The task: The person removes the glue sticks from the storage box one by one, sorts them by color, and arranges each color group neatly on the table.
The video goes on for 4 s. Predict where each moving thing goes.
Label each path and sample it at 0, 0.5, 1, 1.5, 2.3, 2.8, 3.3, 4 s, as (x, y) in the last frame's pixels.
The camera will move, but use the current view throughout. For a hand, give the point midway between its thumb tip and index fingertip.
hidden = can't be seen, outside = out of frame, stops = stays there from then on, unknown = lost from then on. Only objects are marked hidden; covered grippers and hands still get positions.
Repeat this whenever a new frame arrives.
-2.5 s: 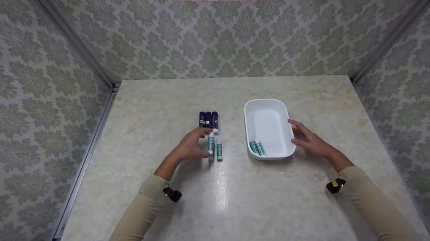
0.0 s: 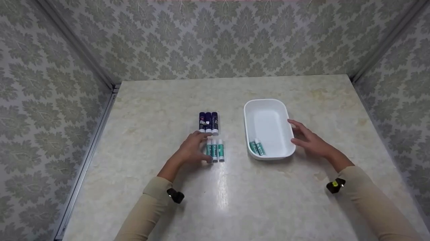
green glue stick: (259, 147) (259, 147) (259, 147) (259, 147) hidden hidden (268, 144) (282, 146)
left hand: (210, 145) (224, 140) (243, 138) (260, 140) (275, 137) (278, 140) (276, 136) (276, 137)

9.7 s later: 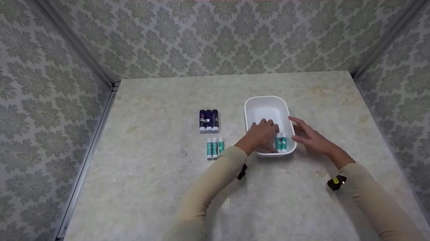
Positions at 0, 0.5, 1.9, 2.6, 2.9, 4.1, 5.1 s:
green glue stick: (279, 143) (277, 141) (261, 129) (232, 129) (218, 132) (204, 148) (204, 148)
left hand: (273, 141) (273, 139) (258, 129) (228, 128) (214, 129) (200, 146) (204, 141)

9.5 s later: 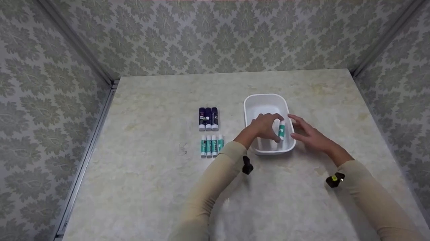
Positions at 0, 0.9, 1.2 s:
green glue stick: (282, 131) (265, 124) (253, 125)
left hand: (277, 129) (261, 124) (249, 125)

